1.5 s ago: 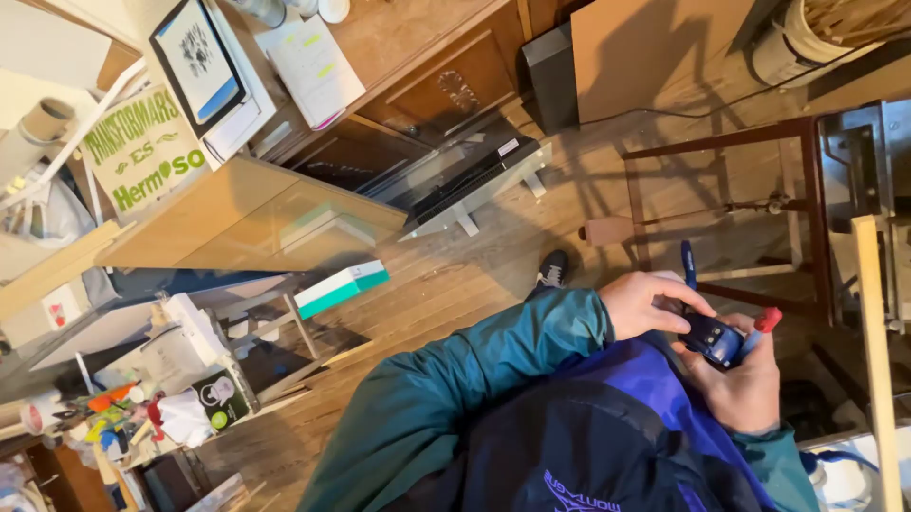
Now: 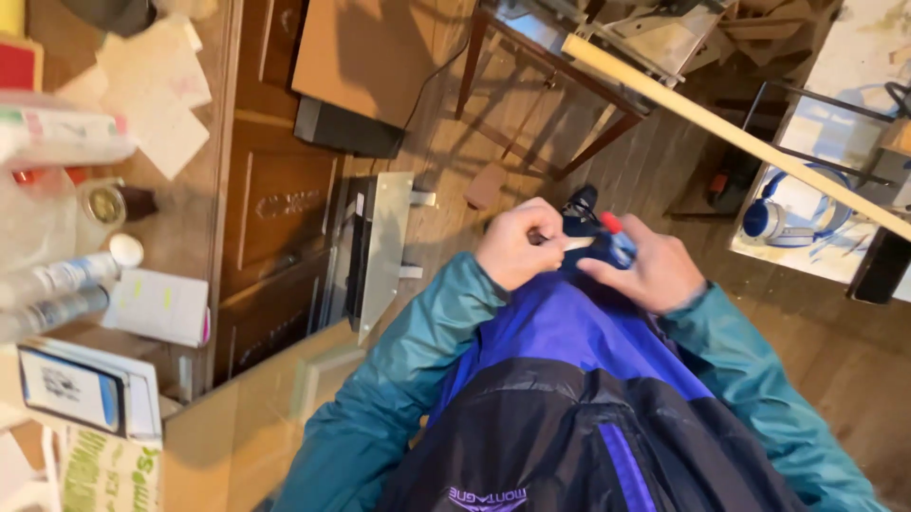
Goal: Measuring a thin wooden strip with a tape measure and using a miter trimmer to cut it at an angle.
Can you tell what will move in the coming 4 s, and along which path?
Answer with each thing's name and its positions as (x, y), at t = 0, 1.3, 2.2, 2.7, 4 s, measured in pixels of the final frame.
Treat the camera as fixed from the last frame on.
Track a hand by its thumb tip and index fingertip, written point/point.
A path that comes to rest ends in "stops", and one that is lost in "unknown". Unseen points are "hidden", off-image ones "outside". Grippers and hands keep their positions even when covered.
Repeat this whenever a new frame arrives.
blue tape measure: (612, 249) (794, 202) (798, 200) (795, 197) (774, 193)
blue pencil with red cap: (616, 232) (796, 185) (797, 180) (793, 179) (774, 179)
thin wooden strip: (740, 138) (725, 160) (732, 164) (723, 156) (738, 173)
left hand: (562, 247)/(547, 243) (550, 98)/(545, 93) (562, 84)/(563, 83) stops
right hand: (586, 272)/(608, 225) (781, 194)/(806, 194) (783, 187)/(805, 190) (779, 186)/(804, 187) (763, 188)/(784, 183)

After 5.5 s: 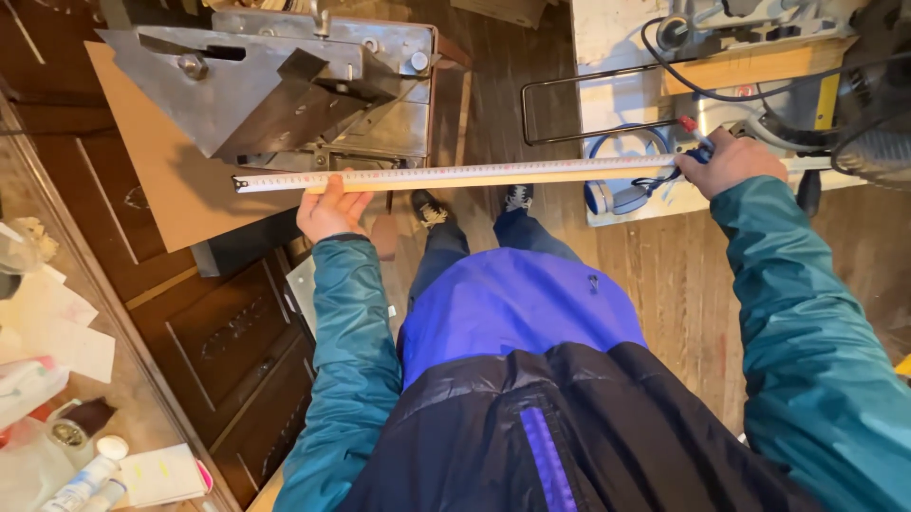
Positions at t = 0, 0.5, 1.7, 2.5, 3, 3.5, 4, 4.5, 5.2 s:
blue tape measure: (695, 158) (701, 162) (748, 154) (791, 154) (828, 162) (817, 166) stops
blue pencil with red cap: (697, 134) (701, 135) (737, 132) (783, 132) (770, 120) (637, 185) (640, 180) (659, 182) (659, 182)
thin wooden strip: (584, 176) (577, 177) (591, 176) (584, 175) (567, 180) stops
right hand: (679, 162)/(714, 144) (680, 166)/(718, 153) (717, 166)/(756, 135) (764, 165)/(798, 136) (744, 146)/(747, 138) (609, 179)/(601, 177) (605, 177)/(609, 174) (626, 176)/(627, 176) (628, 177)/(630, 177)

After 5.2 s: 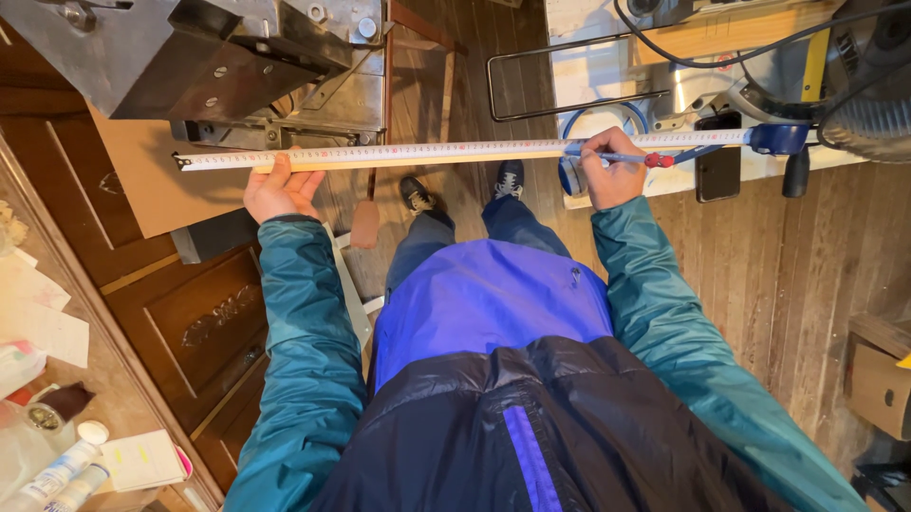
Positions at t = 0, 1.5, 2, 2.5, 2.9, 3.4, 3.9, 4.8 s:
blue tape measure: (777, 138) (777, 138) (788, 132) (760, 145) (740, 185) (663, 206) (592, 170) outside
blue pencil with red cap: (619, 156) (617, 155) (734, 143) (775, 138) (740, 179) (660, 207) (579, 180) outside
thin wooden strip: (527, 155) (527, 156) (526, 152) (515, 157) (520, 152) (528, 151) (518, 150) (447, 150)
left hand: (277, 156)/(280, 148) (276, 157)/(279, 149) (276, 155)/(279, 147) (269, 156)/(271, 148) (266, 160)/(266, 152) (269, 159)/(269, 152) (271, 162)/(271, 155) (268, 169)/(265, 162)
right hand: (587, 151)/(588, 151) (584, 147)/(587, 150) (734, 126)/(738, 114) (759, 159)/(771, 126) (712, 213)/(737, 174) (644, 213)/(651, 191) (577, 181)/(584, 154) outside

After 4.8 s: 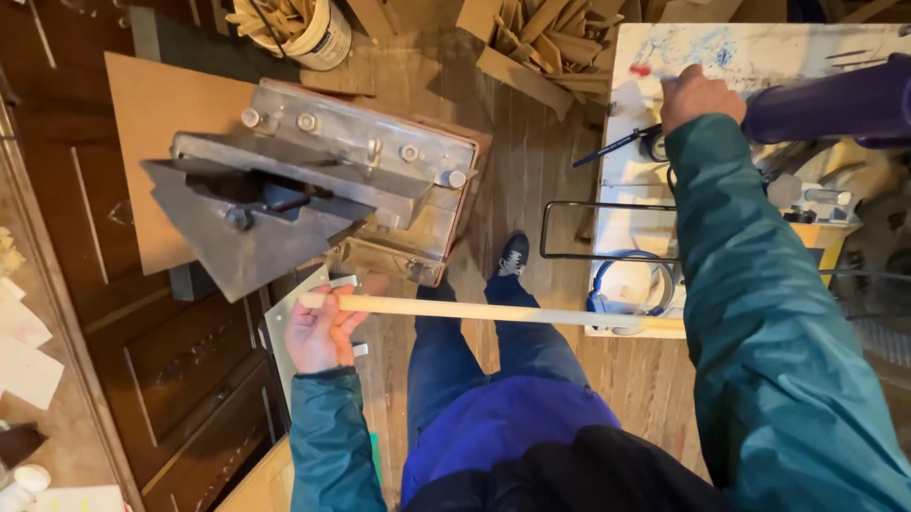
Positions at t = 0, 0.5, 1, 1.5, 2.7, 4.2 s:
blue tape measure: (658, 142) (648, 140) (637, 137) stops
thin wooden strip: (512, 314) (511, 315) (546, 367) (384, 439) hidden (231, 375)
left hand: (331, 299)/(329, 289) (328, 299)/(327, 288) (286, 334)/(286, 324) (150, 412)/(89, 416) (195, 451)/(198, 464) (116, 406)/(118, 386)
right hand: (666, 82)/(689, 83) (634, 127)/(659, 101) (629, 375)/(648, 359) (506, 445)/(528, 427) unknown

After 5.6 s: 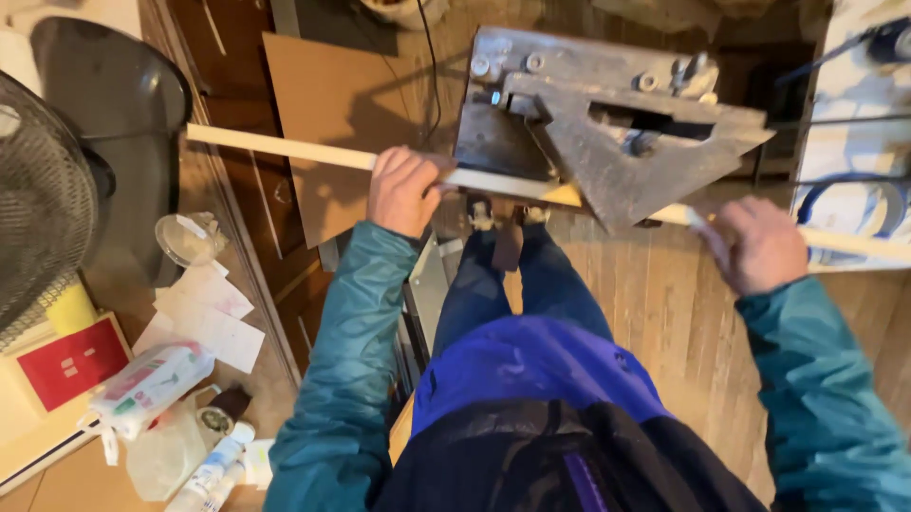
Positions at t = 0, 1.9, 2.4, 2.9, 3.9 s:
thin wooden strip: (548, 192) (460, 121) (472, 126) (485, 190) (491, 171)
left hand: (444, 187)/(447, 169) (444, 132)/(449, 116) (459, 135)/(462, 120) (449, 132)/(467, 120) (467, 164)/(469, 135)

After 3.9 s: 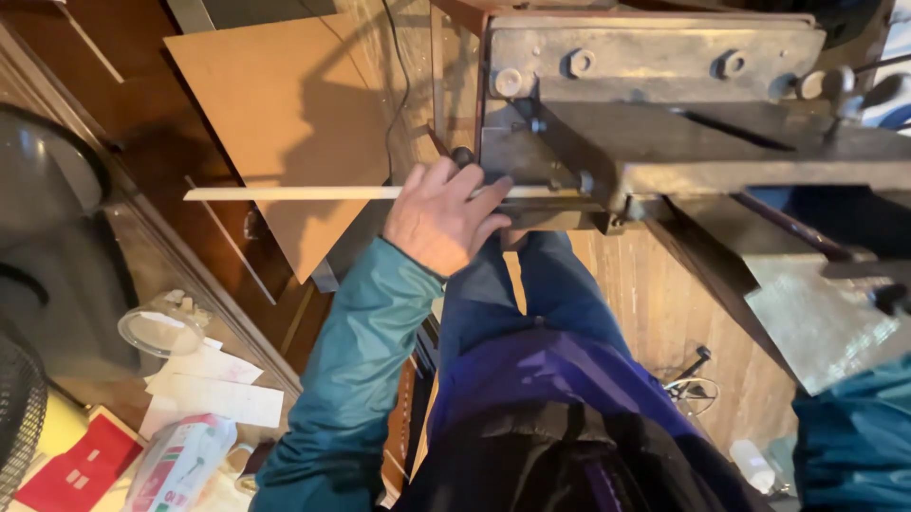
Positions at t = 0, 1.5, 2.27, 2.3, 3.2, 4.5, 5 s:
thin wooden strip: (520, 191) (557, 196) (582, 199) (586, 195) (594, 206) (615, 201) (638, 201)
left hand: (504, 226)/(501, 185) (514, 223)/(493, 207) (514, 229)/(495, 212) (515, 231)/(495, 213) (512, 236)/(494, 216) (515, 225)/(496, 204) (516, 225)/(500, 203)
right hand: (712, 250)/(718, 229) (709, 228)/(737, 220) (707, 200)/(742, 168) (708, 200)/(743, 168) (703, 208)/(747, 188) (701, 204)/(730, 192) (704, 203)/(735, 189)

